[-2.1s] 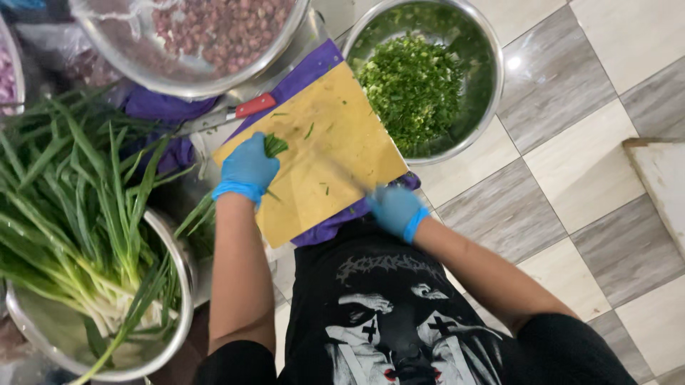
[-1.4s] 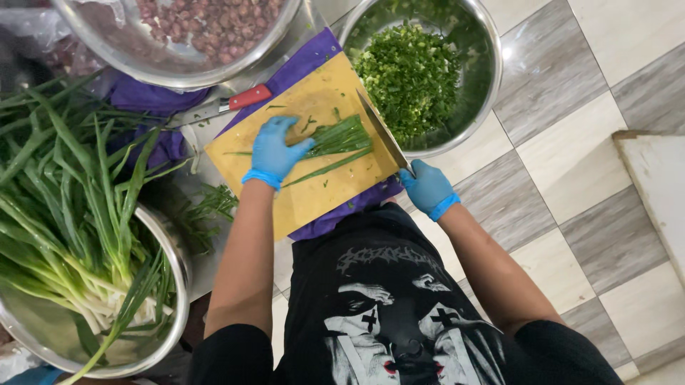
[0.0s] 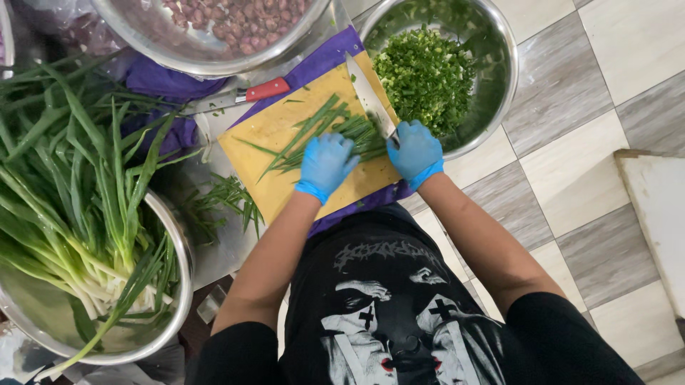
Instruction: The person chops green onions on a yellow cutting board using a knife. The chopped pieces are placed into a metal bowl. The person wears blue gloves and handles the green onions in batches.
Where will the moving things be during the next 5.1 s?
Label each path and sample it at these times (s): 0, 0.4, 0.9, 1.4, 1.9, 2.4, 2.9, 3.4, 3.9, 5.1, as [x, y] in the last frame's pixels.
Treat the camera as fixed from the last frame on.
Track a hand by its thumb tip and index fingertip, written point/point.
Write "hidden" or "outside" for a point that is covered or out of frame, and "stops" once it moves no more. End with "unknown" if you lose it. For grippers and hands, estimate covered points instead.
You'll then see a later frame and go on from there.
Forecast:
steel chef's knife: [372, 105] [356, 95] [356, 95] [356, 95] [356, 95] [356, 95] [370, 104] [376, 109] [376, 109] [339, 153]
bunch of green onion leaves: [337, 141] [331, 137] [321, 139] [324, 140] [326, 139] [322, 140] [327, 140] [334, 137] [326, 144] [229, 159]
left hand: [356, 157]/[347, 147] [348, 144]/[346, 142] [361, 171]/[363, 163] [351, 169]/[337, 137] [335, 147]/[330, 137] [292, 132]/[289, 126] [355, 158]/[318, 107] [361, 130]/[347, 104] [366, 140]/[366, 133] [246, 154]/[234, 144]
right hand: [388, 140]/[401, 135] [370, 137]/[370, 132] [338, 150]/[322, 138] [372, 138]/[360, 134] [362, 114]/[361, 112] [379, 128]/[389, 106] [400, 152]/[411, 135] [403, 157]/[412, 137] [404, 154]/[411, 136] [375, 182]/[374, 175]

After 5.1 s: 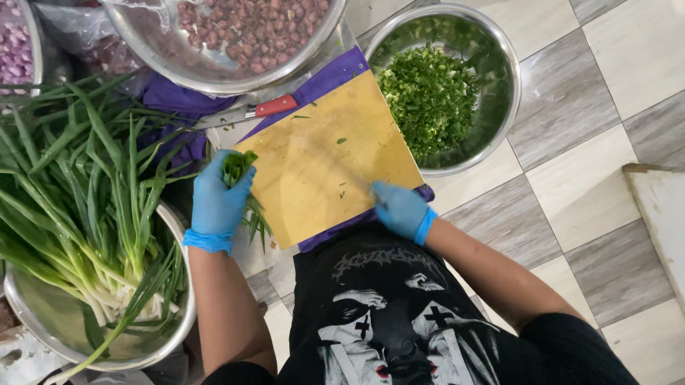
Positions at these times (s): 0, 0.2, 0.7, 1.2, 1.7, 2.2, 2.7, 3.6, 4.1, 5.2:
steel chef's knife: [345, 171] [354, 190] [401, 166] [419, 147] [347, 183] [407, 143] [419, 151] [418, 141] [404, 152] [398, 136]
bunch of green onion leaves: [238, 176] [239, 174] [257, 163] [258, 156] [279, 162] [289, 162] [337, 154] stops
left hand: [254, 171]/[243, 161] [256, 173]/[245, 167] [273, 163]/[259, 148] [271, 151]/[257, 141] [295, 159]/[281, 147] [304, 163]/[289, 148] [372, 145]/[355, 123] [366, 152]/[355, 134] [376, 161]/[357, 120] [381, 143]/[368, 121]
right hand: [380, 197]/[379, 190] [385, 205]/[389, 201] [408, 192]/[414, 191] [419, 186]/[429, 190] [363, 211]/[375, 206] [407, 185]/[418, 190] [420, 182]/[423, 192] [415, 176]/[420, 179] [398, 181]/[408, 179] [401, 181]/[408, 176]

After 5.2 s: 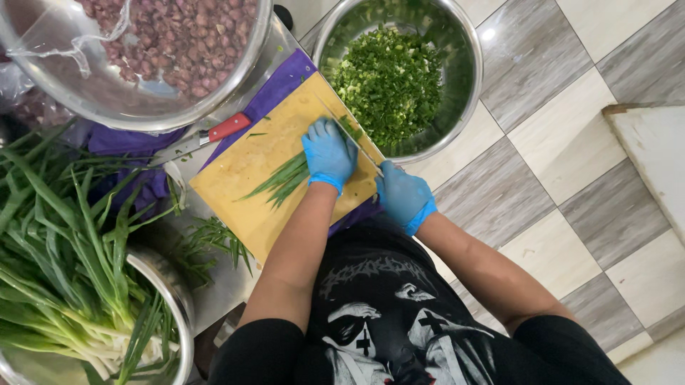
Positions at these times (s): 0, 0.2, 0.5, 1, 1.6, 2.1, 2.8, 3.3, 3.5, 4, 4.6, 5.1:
steel chef's knife: [355, 143] [358, 140] [352, 135] [359, 140] [345, 123] [342, 119] [349, 133] [352, 134] [339, 117] [336, 121] [342, 138] [341, 138]
left hand: [350, 141]/[332, 121] [346, 139]/[335, 123] [350, 141]/[341, 127] [351, 142]/[345, 129] [351, 141]/[343, 129] [348, 139]/[341, 131] [350, 140]/[340, 130] [348, 145]/[341, 132] [347, 145]/[338, 134] [343, 146]/[336, 134] [340, 149]/[332, 135] [339, 151]/[331, 138]
right hand: [377, 178]/[384, 171] [383, 173]/[388, 169] [380, 170]/[384, 165] [385, 179]/[395, 172] [373, 160]/[380, 152] [369, 152]/[376, 148] [380, 173]/[387, 165] [379, 168]/[387, 162] [363, 151]/[372, 147] [363, 154]/[373, 149] [370, 171]/[378, 163] [367, 165]/[375, 158]

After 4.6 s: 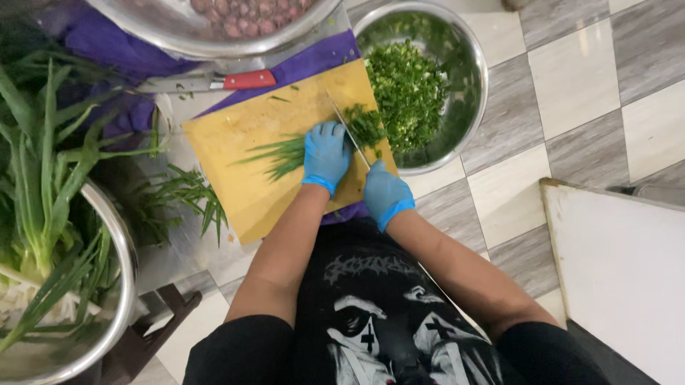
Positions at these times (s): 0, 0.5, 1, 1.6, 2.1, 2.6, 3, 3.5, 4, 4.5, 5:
steel chef's knife: [350, 134] [348, 134] [336, 117] [342, 122] [333, 127] [330, 129] [329, 138] [328, 144] [320, 134] [305, 123] [306, 133]
bunch of green onion leaves: [303, 151] [300, 151] [298, 152] [293, 151] [293, 152] [291, 155] [288, 156] stops
left hand: [347, 143]/[344, 127] [344, 145]/[342, 130] [344, 147]/[342, 133] [341, 147]/[338, 134] [339, 144]/[333, 134] [335, 144]/[330, 132] [332, 150]/[327, 139] [325, 160]/[325, 146] [324, 156]/[325, 143] [318, 158]/[318, 146] [315, 157]/[313, 148]
right hand: [368, 174]/[376, 168] [366, 168]/[374, 163] [359, 152]/[364, 148] [364, 161]/[374, 156] [363, 171]/[369, 164] [363, 173]/[368, 165] [362, 180]/[368, 175] [361, 185]/[368, 178] [353, 174]/[358, 166] [342, 162]/[346, 154] [336, 162]/[339, 159]

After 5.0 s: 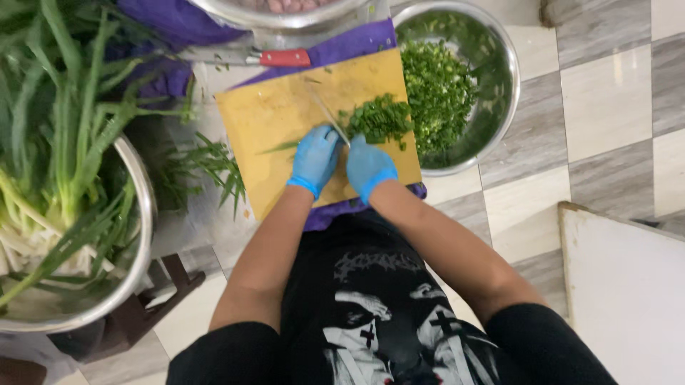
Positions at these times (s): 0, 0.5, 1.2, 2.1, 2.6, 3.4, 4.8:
steel chef's knife: [332, 121] [330, 132] [326, 117] [315, 125] [339, 125] [427, 115] [380, 119]
bunch of green onion leaves: [306, 143] [306, 144] [309, 144] [312, 143] [319, 146] [318, 145] [368, 126]
left hand: [337, 146]/[337, 137] [330, 150]/[334, 140] [326, 153]/[325, 148] [324, 155]/[321, 151] [323, 155]/[321, 151] [320, 154]/[318, 150] [368, 140]/[372, 130]
right hand: [357, 153]/[361, 151] [361, 167]/[365, 163] [349, 152]/[355, 150] [347, 161]/[350, 158] [352, 159]/[357, 158] [426, 150]/[431, 163] [392, 161]/[405, 163]

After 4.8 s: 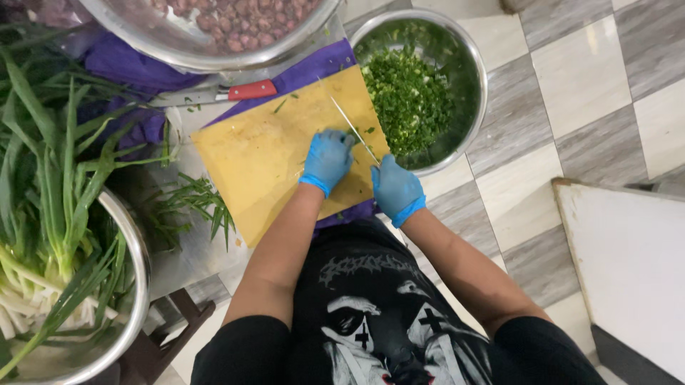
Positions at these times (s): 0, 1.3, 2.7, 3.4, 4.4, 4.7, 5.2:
steel chef's knife: [354, 130] [351, 121] [337, 132] [330, 114] [372, 151] [394, 175] [373, 161]
bunch of green onion leaves: [345, 139] [342, 140] [334, 138] [336, 141] [326, 144] [270, 133] [216, 124]
left hand: [347, 152]/[349, 142] [345, 152]/[346, 141] [337, 153]/[339, 145] [335, 154]/[340, 149] [320, 152]/[317, 145] [271, 138]/[269, 138] [220, 133]/[227, 134]
right hand: [373, 169]/[386, 169] [365, 161]/[378, 162] [352, 161]/[364, 159] [355, 159]/[366, 156] [387, 191]/[396, 187] [406, 200]/[415, 205] [388, 200]/[397, 195]

